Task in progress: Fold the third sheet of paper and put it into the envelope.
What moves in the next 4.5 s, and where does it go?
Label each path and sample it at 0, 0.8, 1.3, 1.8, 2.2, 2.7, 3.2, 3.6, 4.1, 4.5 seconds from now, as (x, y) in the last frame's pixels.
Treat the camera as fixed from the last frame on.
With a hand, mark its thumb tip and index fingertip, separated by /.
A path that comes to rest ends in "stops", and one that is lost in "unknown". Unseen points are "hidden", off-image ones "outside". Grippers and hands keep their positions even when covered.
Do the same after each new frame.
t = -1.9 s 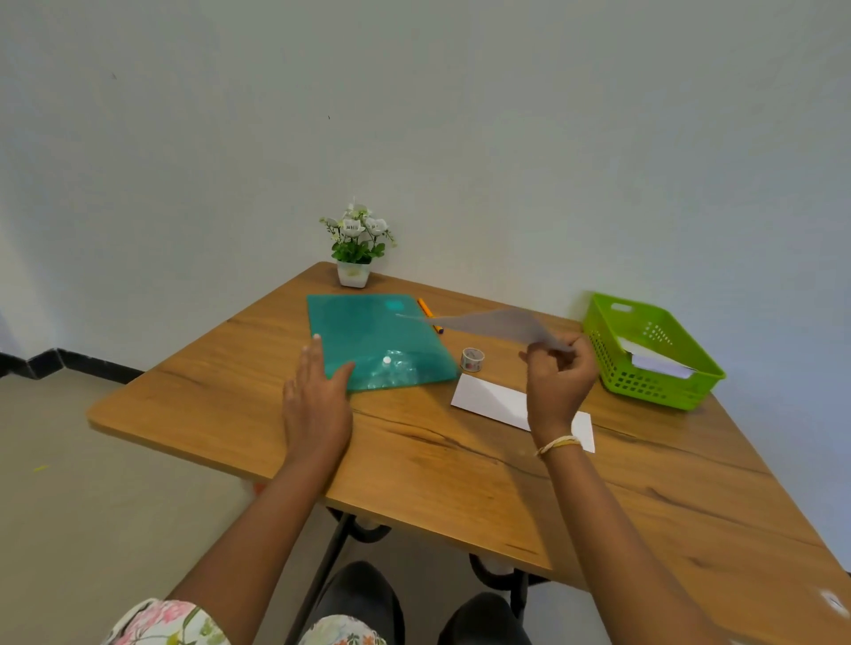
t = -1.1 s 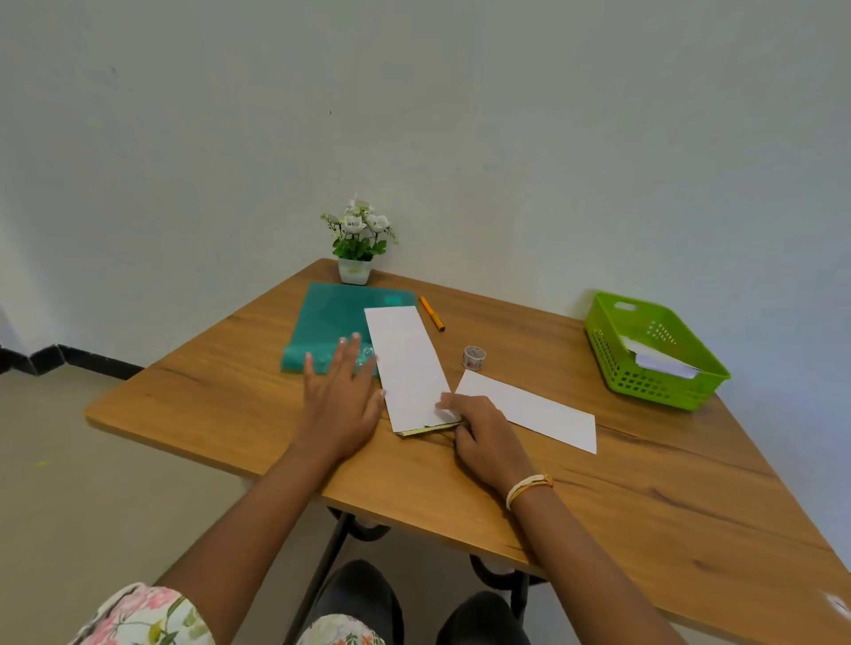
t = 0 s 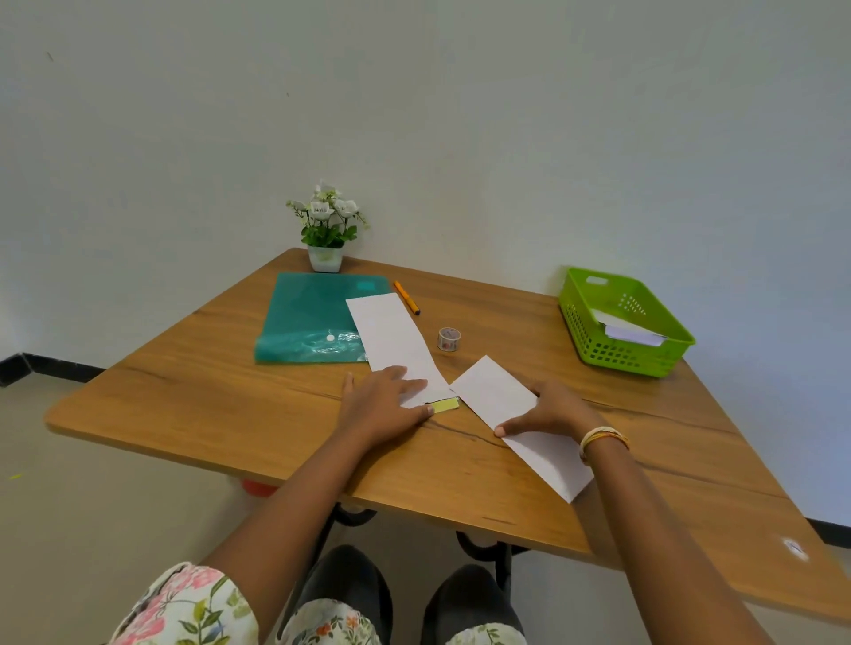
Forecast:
white envelope: (396, 346) (402, 350) (401, 350) (413, 355) (408, 350) (403, 353) (422, 364) (423, 359) (447, 373) (445, 372)
folded white paper sheet: (521, 422) (525, 442) (518, 448) (478, 436) (461, 417) (449, 412) hidden hidden hidden hidden
left hand: (434, 404)/(424, 376) (429, 396)/(426, 390) (431, 381)/(431, 378) (437, 387)/(437, 381) (430, 386)/(428, 376) (434, 389)/(432, 379) (441, 399)/(443, 390) (451, 415)/(457, 401) (472, 442)/(464, 411) (457, 421)/(461, 409)
right hand: (494, 428)/(522, 405) (498, 420)/(512, 423) (487, 434)/(495, 425) (444, 417)/(460, 418) (483, 423)/(491, 399) (457, 434)/(457, 395) (449, 407)/(468, 372) (471, 413)/(452, 392) (478, 429)/(472, 409) (475, 424)/(473, 410)

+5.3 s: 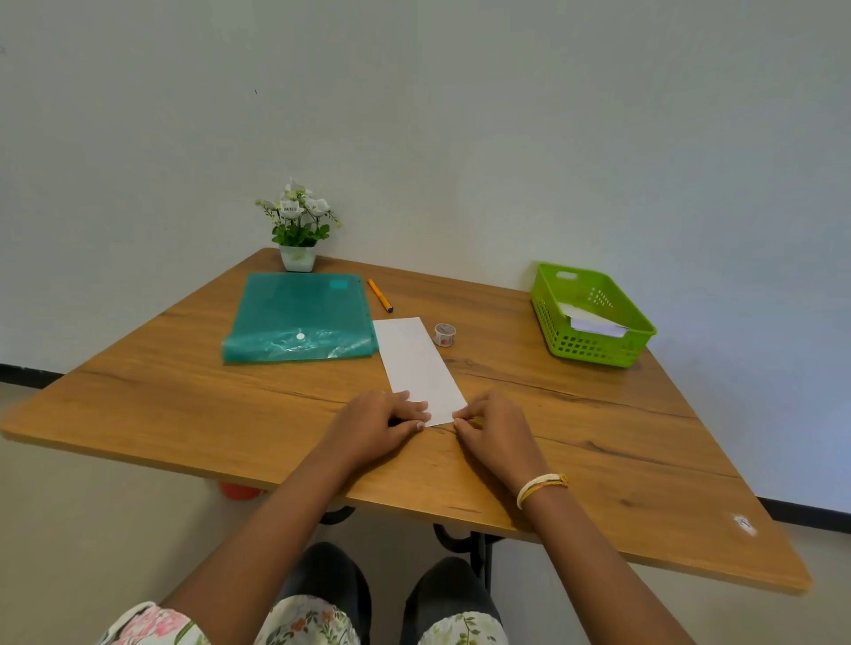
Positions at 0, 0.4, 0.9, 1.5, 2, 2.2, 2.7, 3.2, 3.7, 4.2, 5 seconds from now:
white envelope: (418, 368) (418, 369) (448, 352) (463, 393) (466, 403) stops
small roll of stamp stickers: (444, 334) (444, 334) (444, 334) (444, 334) (442, 331) (442, 332) (431, 375) (427, 378) (424, 381) (422, 381) (408, 351)
left hand: (424, 420)/(430, 404) (425, 421)/(431, 408) (373, 358)/(368, 339) (399, 385)/(403, 380) (410, 396)/(410, 394) (414, 395)/(413, 394) (408, 387)/(403, 355) (426, 396)/(424, 379) (424, 398)/(426, 386) (425, 397)/(425, 385) (408, 357)/(403, 339)
right hand: (456, 418)/(455, 410) (442, 415)/(466, 407) (528, 378)/(519, 378) (539, 401)/(529, 403) (442, 335)/(443, 328) (444, 340)/(438, 339) (425, 386)/(439, 369) (425, 400)/(428, 367) (424, 391)/(434, 365) (431, 388)/(432, 374) (474, 363)/(471, 360)

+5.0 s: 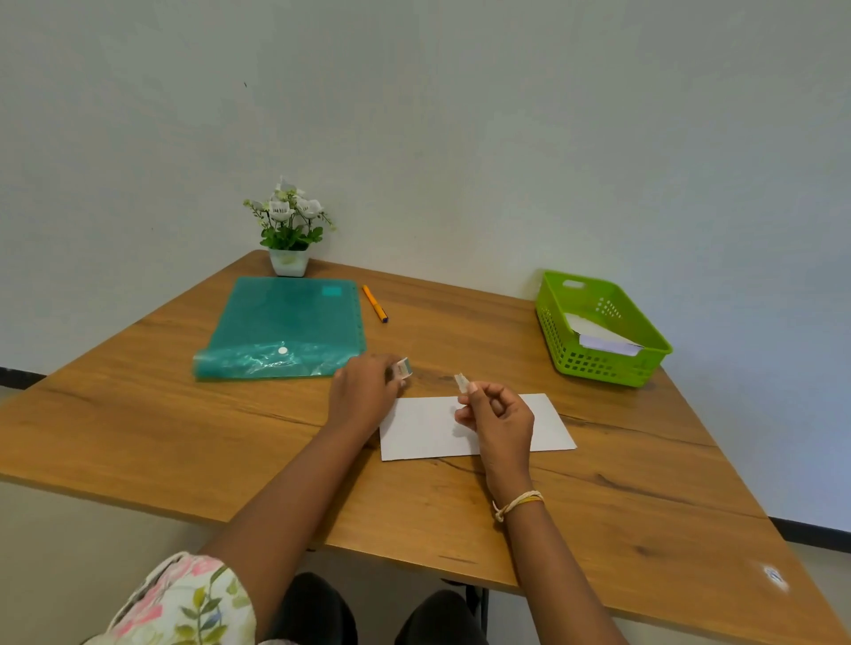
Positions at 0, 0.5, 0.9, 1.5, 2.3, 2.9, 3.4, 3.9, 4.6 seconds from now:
small roll of stamp stickers: (402, 370) (421, 378) stops
small stamp sticker: (461, 382) (460, 387) (481, 390) (465, 397) (465, 405) (466, 403) (539, 396) stops
left hand: (403, 375)/(397, 354) (437, 378)/(442, 362) (469, 404)/(469, 400) (459, 402)/(463, 386) (450, 398)/(449, 352) (459, 403)/(458, 369) (486, 428)/(488, 401) (488, 432)/(485, 409) (488, 432)/(485, 409)
right hand: (475, 386)/(471, 382) (463, 398)/(465, 387) (487, 401)/(486, 390) (470, 408)/(471, 393) (471, 406)/(475, 400) (471, 405)/(473, 402) (538, 396)/(539, 397) (534, 403)/(543, 406) (536, 402)/(540, 395)

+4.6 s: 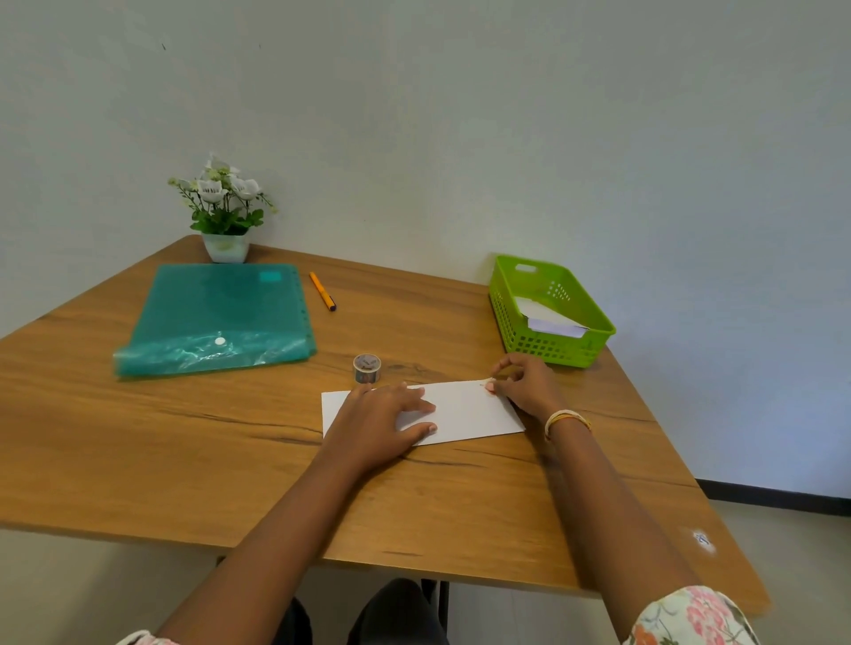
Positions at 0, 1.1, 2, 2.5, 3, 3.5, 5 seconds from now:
white envelope: (425, 414) (425, 414) (431, 422) (442, 455) (452, 400) (490, 343) (548, 313)
small stamp sticker: (491, 386) hidden (470, 376) (436, 371) (406, 331) (440, 288) hidden
left hand: (435, 420)/(433, 397) (434, 421)/(432, 397) (448, 431)/(429, 392) (446, 432)/(405, 411) (423, 381)/(420, 381) (453, 362)/(451, 353) (417, 385)/(424, 403)
right hand: (486, 386)/(489, 379) (493, 402)/(488, 385) (483, 422)/(496, 397) (487, 423)/(497, 398) (496, 415)/(497, 401) (521, 389)/(523, 376) (482, 380)/(471, 372)

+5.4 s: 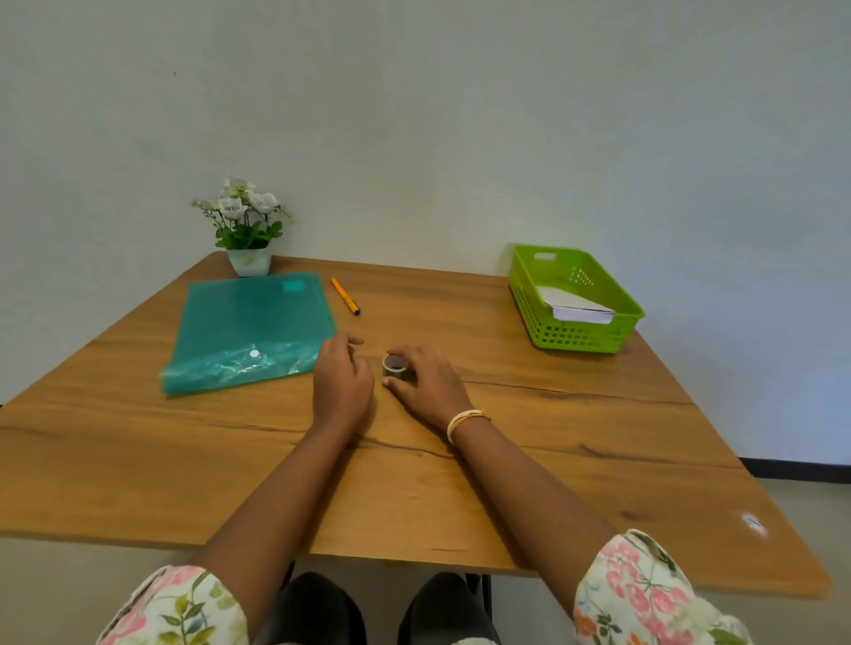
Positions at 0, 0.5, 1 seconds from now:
small roll of stamp stickers: (395, 366) (461, 324) (490, 312)
orange pen: (344, 295) (345, 293) (439, 303)
left hand: (354, 355)/(361, 343) (383, 316)/(361, 307) (462, 326)/(440, 322)
right hand: (383, 382)/(390, 349) (459, 334)/(462, 320) (488, 320)/(491, 313)

